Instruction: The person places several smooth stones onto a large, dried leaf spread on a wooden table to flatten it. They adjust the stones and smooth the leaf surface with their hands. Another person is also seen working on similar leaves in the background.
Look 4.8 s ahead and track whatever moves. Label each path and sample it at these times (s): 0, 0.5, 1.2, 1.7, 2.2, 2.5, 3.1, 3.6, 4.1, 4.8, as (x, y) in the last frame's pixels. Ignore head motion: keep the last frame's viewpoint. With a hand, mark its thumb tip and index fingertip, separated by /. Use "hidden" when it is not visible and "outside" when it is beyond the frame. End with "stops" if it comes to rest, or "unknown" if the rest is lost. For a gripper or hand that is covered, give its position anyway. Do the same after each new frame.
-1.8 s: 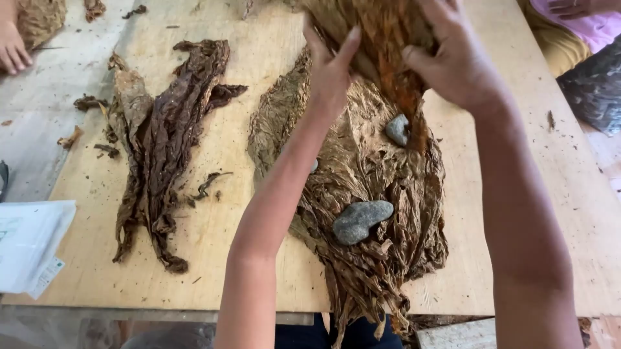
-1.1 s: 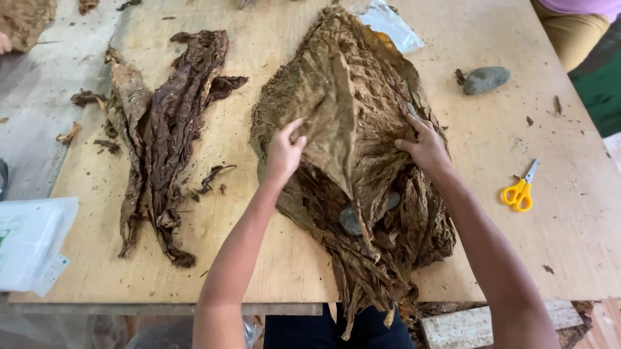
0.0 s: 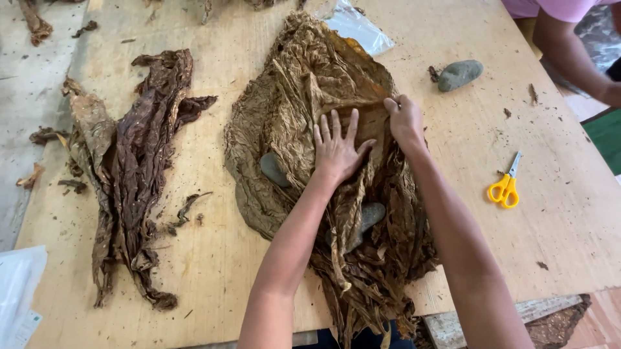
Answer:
large dried tobacco leaf: (332, 111) (336, 114) (336, 115) (332, 116) (332, 115) (328, 116) (318, 137) (316, 138) (329, 138) (321, 153)
small angular gray stone: hidden (396, 130) (391, 102) (355, 127) (376, 126) (373, 126) (370, 133) stops
smooth oval gray stone: (275, 170) (275, 170) (275, 170) (275, 170) (275, 170) (275, 170) (258, 180) (217, 170) (327, 139) (284, 150)
left hand: (375, 143)/(353, 111) (380, 148)/(360, 118) (381, 147)/(361, 115) (388, 152)/(351, 119) (384, 156)/(346, 120) (377, 161)/(348, 123) (348, 216)/(338, 192) (331, 213)/(331, 191) (303, 143)/(289, 170) (274, 179)/(259, 151)
right hand: (380, 103)/(384, 107) (398, 126)/(393, 111) (389, 112)/(406, 92) (352, 149)/(361, 121) (367, 144)/(377, 122) (370, 144)/(377, 123) (271, 183)/(267, 158) (252, 176)/(258, 136) (367, 142)/(372, 106) (297, 149)/(309, 126)

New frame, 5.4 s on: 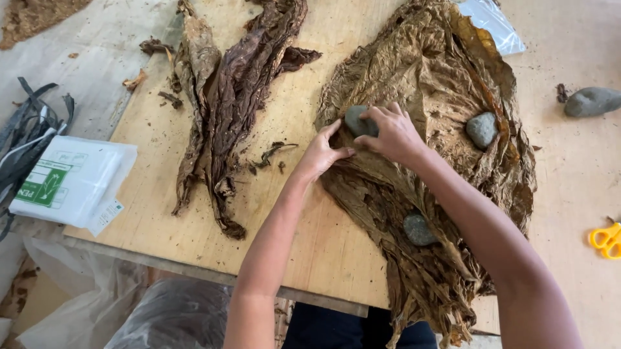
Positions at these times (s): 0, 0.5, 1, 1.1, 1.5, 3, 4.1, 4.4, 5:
large dried tobacco leaf: (422, 116) (421, 110) (421, 110) (424, 109) (422, 114) (429, 132) stops
smooth oval gray stone: (362, 121) (367, 103) (370, 99) (369, 99) (361, 119) stops
long dark gray stone: (423, 229) (423, 229) (423, 229) (423, 229) (423, 229) (423, 229) (423, 229) (415, 222) (450, 242)
left hand: (359, 158)/(341, 124) (375, 115)/(374, 104) (365, 130)/(349, 133) (357, 132)/(352, 133) (325, 119)/(331, 107) (437, 240)/(466, 230) (453, 216)/(460, 204) (457, 211)/(472, 201) (455, 226)/(461, 219)
right hand: (360, 142)/(363, 119) (376, 137)/(361, 108) (382, 122)/(373, 102) (379, 123)/(370, 102) (359, 155)/(360, 135) (473, 254)/(460, 248) (498, 220)/(503, 203) (439, 231)/(433, 214) (469, 265)/(465, 236)

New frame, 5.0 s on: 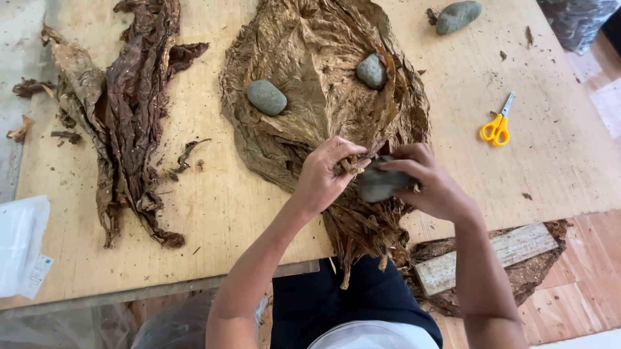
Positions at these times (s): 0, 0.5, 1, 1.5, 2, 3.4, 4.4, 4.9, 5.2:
long dark gray stone: (384, 180) (425, 145) (392, 139) (364, 156) (369, 157) (362, 139) stops
left hand: (365, 162)/(367, 153) (370, 187)/(375, 184) (378, 204)/(378, 202) (380, 207)/(379, 205) (372, 229)/(382, 201) (342, 42)/(326, 21) (340, 41)/(326, 21) (341, 43)/(326, 21) (344, 52)/(331, 32)
right hand: (396, 193)/(380, 169) (422, 161)/(435, 120) (388, 159)/(392, 124) (361, 168)/(359, 139) (381, 151)/(368, 131) outside outside outside outside

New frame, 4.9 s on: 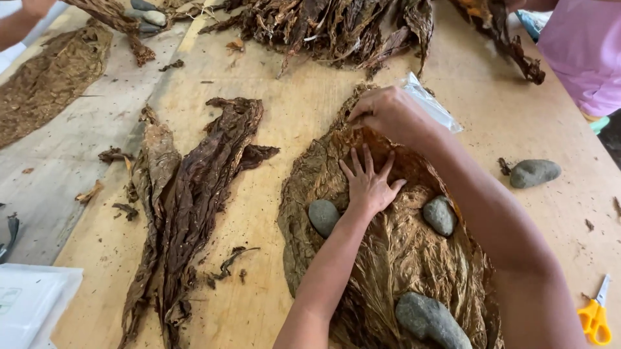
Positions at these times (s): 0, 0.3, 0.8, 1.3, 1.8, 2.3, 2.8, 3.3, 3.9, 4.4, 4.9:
large dried tobacco leaf: (383, 218) (382, 223) (383, 235) (386, 228) (388, 230) (386, 229) (386, 224) (384, 228) (382, 223) (380, 223) (376, 221)
tapered gray stone: hidden (378, 124) (378, 124) (378, 124) (378, 124) (378, 124) (378, 124) (373, 122) (391, 121) (378, 171) (365, 140)
left hand: (403, 181)/(391, 156) (403, 184)/(392, 161) (403, 188)/(390, 172) (417, 171)/(399, 153) (341, 159)/(380, 152) (360, 162)/(371, 166) (404, 175)/(392, 163) (400, 177)/(391, 158) (369, 162)/(374, 152) (374, 147)/(371, 141) (378, 166)/(357, 144)
right hand: (360, 122)/(354, 125) (357, 152)/(351, 149) (344, 228)/(344, 227) (392, 155)/(370, 151) (398, 175)/(401, 180) (354, 194)/(347, 188) (366, 164)/(365, 179) (368, 134)/(377, 114) (388, 143)/(397, 111) (370, 188)/(368, 166) (366, 150)/(363, 125)

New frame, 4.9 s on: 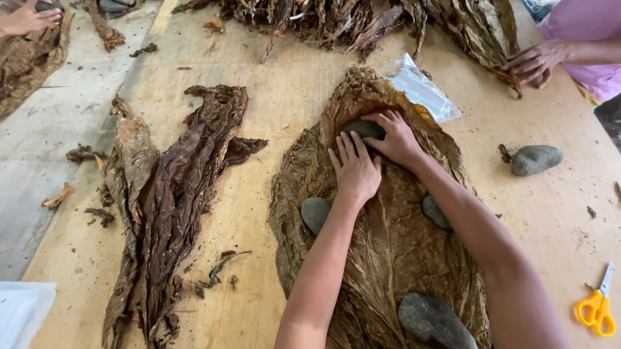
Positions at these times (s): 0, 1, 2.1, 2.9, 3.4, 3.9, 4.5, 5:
tapered gray stone: (365, 130) (357, 103) (361, 109) (356, 105) (358, 100) (358, 100) (358, 125) (364, 127)
left hand: (379, 157)/(356, 134) (397, 169)/(365, 139) (397, 174)/(367, 143) (402, 173)/(367, 142) stops
right hand: (364, 139)/(362, 113) (349, 113)/(362, 94) (344, 95)/(355, 83) (362, 120)/(366, 103) (365, 116)/(368, 104) (358, 114)/(361, 92) (359, 144)/(364, 118) (389, 82)/(383, 71)

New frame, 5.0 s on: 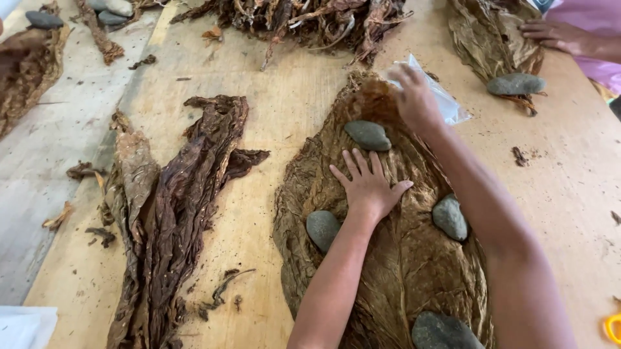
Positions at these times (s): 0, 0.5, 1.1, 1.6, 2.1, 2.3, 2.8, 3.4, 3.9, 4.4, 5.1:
tapered gray stone: (368, 135) (368, 135) (366, 133) (367, 118) (368, 102) (370, 99) (370, 102) (370, 102) (366, 100) (365, 94) (376, 102)
left hand: (412, 182)/(372, 152) (413, 182)/(373, 153) (409, 180)/(373, 153) (412, 182)/(374, 152) (410, 184)/(373, 152) (409, 182)/(373, 153) (408, 185)/(370, 153) (413, 188)/(385, 152) stops
right hand: (393, 87)/(387, 76) (409, 110)/(415, 113) (366, 147)/(373, 125) (369, 134)/(371, 108) (363, 113)/(372, 90) (369, 106)/(376, 90) (411, 126)/(417, 127) (408, 127)/(413, 131) (372, 105)/(376, 90) (368, 96)/(372, 87) (376, 95)/(378, 91)

